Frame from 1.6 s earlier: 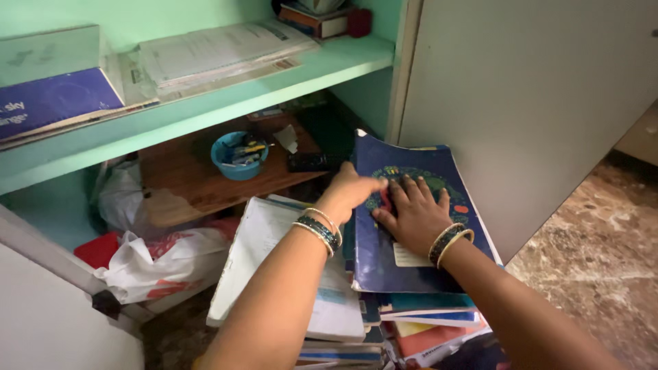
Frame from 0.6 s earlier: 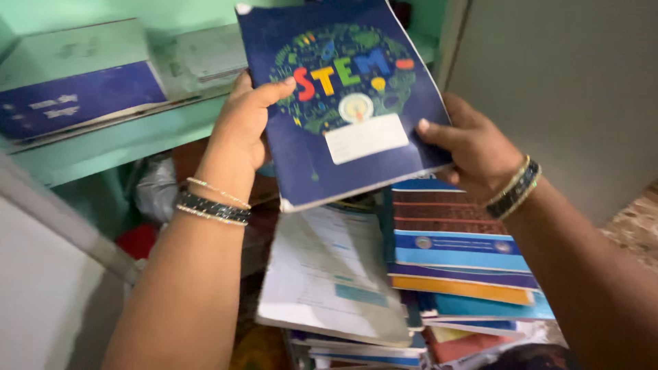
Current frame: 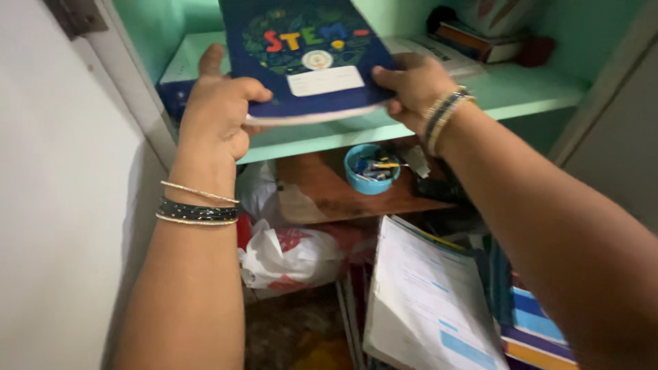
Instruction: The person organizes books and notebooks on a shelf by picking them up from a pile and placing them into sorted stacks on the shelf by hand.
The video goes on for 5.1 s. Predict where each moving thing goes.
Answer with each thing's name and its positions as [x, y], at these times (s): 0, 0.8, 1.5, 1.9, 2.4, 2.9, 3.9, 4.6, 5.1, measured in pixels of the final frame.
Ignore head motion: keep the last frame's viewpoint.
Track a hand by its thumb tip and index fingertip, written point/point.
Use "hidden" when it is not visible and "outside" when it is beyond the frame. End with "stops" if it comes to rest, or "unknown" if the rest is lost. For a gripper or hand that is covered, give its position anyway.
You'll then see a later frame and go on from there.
dark blue STEM notebook: [306, 49] [230, 47] [287, 63] [387, 61] [432, 61] [429, 49] [427, 43] stops
blue Sanskrit textbook: [529, 293] [529, 293] [529, 293] [529, 293] [529, 293] [529, 293] [529, 293] [529, 293] outside
left hand: [263, 93]/[225, 45] [284, 63]/[283, 62] [363, 82]/[362, 83] [395, 98]/[358, 81] [385, 101]/[358, 91] [387, 104]/[359, 97] [469, 188]/[455, 143] [575, 285]/[541, 252] [595, 260]/[567, 211]
right hand: [378, 69]/[375, 67] [324, 116]/[326, 94] [402, 48]/[356, 66] [443, 57]/[449, 49] [480, 63]/[522, 46] [455, 69]/[465, 52] [471, 218]/[486, 171] [579, 305]/[608, 263] [583, 304]/[614, 266]

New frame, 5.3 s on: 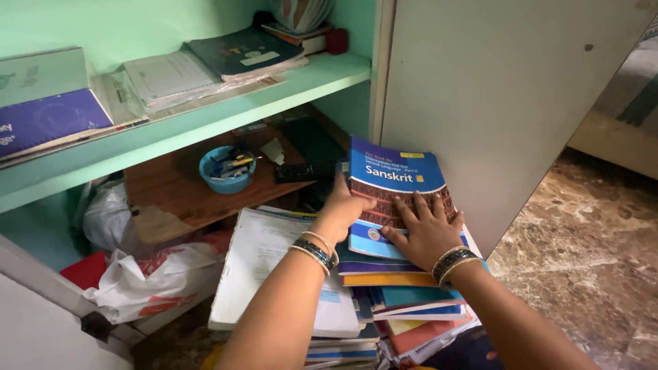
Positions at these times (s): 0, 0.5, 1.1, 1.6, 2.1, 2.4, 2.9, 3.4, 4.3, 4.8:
blue Sanskrit textbook: [399, 199] [367, 146] [196, 93] [58, 58] outside outside outside outside [84, 73] [143, 69]
left hand: [374, 201]/[355, 169] [334, 163]/[316, 123] [144, 107]/[125, 72] outside [79, 94]/[30, 69] [99, 106]/[93, 72] [75, 83]/[54, 62] [60, 86]/[51, 57] [66, 111]/[6, 81] [124, 92]/[106, 85]
right hand: [383, 230]/[398, 197] [411, 184]/[413, 172] [244, 118]/[249, 97] [119, 65]/[126, 62] [97, 73]/[108, 58] [125, 97]/[126, 79] [119, 104]/[123, 79] [120, 109]/[125, 83] [156, 68]/[144, 59] [184, 76]/[195, 58]

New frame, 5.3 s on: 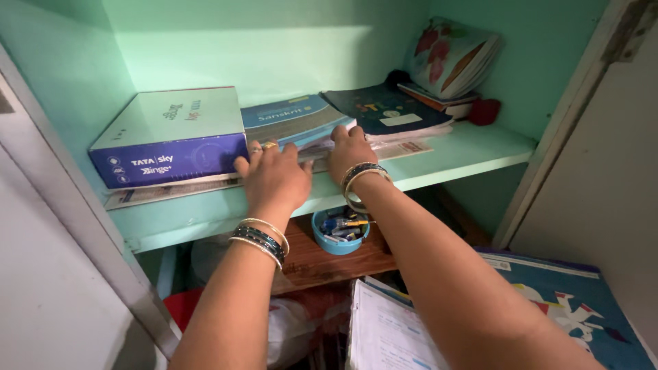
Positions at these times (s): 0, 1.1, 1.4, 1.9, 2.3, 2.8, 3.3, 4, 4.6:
teal notebook with cartoon figures and gears: [560, 313] [560, 313] outside outside outside outside [453, 112] [394, 115] [388, 109]
left hand: [309, 162]/[291, 152] [486, 271]/[463, 236] [520, 339]/[505, 317] [565, 301]/[550, 291] [577, 275]/[527, 277] [502, 169]/[492, 160] [373, 163]/[357, 140] [382, 159]/[356, 150] [382, 161]/[355, 149]
right hand: [331, 153]/[335, 138] [526, 348]/[526, 283] outside/[569, 345] outside/[596, 344] outside outside/[637, 253] [475, 125]/[465, 131] [395, 150]/[401, 143] [385, 161]/[381, 133]

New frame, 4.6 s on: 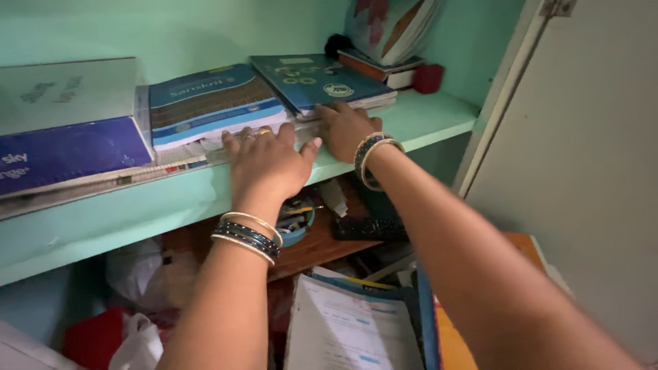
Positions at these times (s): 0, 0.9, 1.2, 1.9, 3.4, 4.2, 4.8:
teal notebook with cartoon figures and gears: [319, 79] [340, 84] [340, 84] [340, 84] hidden hidden hidden
orange notebook: [468, 324] [468, 324] [481, 300] [513, 245] [327, 78] [324, 79] [314, 75]
left hand: [316, 140]/[287, 128] [455, 277]/[442, 248] [479, 297]/[463, 277] [507, 260]/[500, 220] [318, 153]/[282, 140] [319, 161]/[278, 139] [337, 160]/[310, 136]
right hand: [323, 139]/[317, 108] [487, 321]/[496, 272] [499, 321]/[508, 279] [554, 293]/[617, 255] [361, 93]/[366, 90] [356, 115]/[359, 105] [419, 179]/[426, 157]

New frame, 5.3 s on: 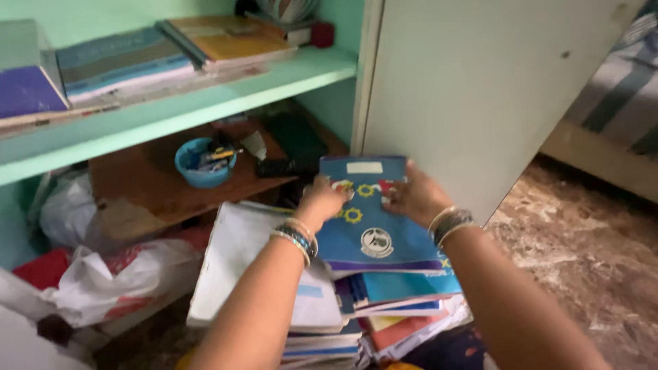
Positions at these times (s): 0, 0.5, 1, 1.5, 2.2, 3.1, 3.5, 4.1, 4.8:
teal notebook with cartoon figures and gears: [374, 211] [378, 206] [371, 215] [368, 163] [284, 118] [229, 30] [206, 26] [202, 25] [213, 24]
left hand: [351, 194]/[329, 183] [357, 203]/[334, 163] [367, 211]/[325, 183] [325, 154]/[326, 155] [257, 114]/[244, 105] [197, 79]/[173, 77] [198, 81]/[175, 82] [198, 80]/[173, 82] [229, 118]/[202, 98]
right hand: [412, 161]/[401, 170] [412, 195]/[426, 181] [433, 196]/[421, 200] [409, 176]/[409, 149] [335, 152]/[328, 156] [277, 41]/[271, 47] [231, 64]/[237, 51] [200, 76]/[220, 48] [310, 197]/[319, 161]

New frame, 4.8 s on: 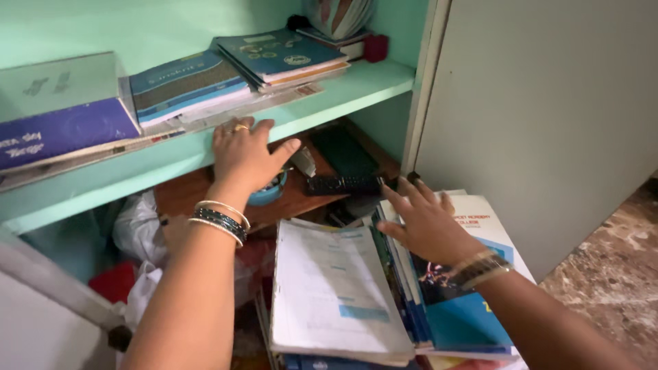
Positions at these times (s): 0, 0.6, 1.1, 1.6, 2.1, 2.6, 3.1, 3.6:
white and blue Zoology textbook: [463, 269] [463, 269] [471, 271] [482, 267] [481, 255] [401, 148] [294, 86] [240, 41]
left hand: [297, 144]/[271, 125] [471, 282]/[441, 250] [468, 288]/[424, 234] [451, 237]/[424, 207] [453, 255]/[443, 218] [363, 158]/[339, 118] [258, 89]/[245, 73] [222, 117]/[207, 100]
right hand: [380, 225]/[387, 186] [442, 264]/[440, 229] [464, 253]/[484, 222] [469, 251]/[501, 225] [490, 239]/[518, 213] [508, 214]/[469, 197] [365, 116]/[365, 106] [288, 55]/[293, 48]

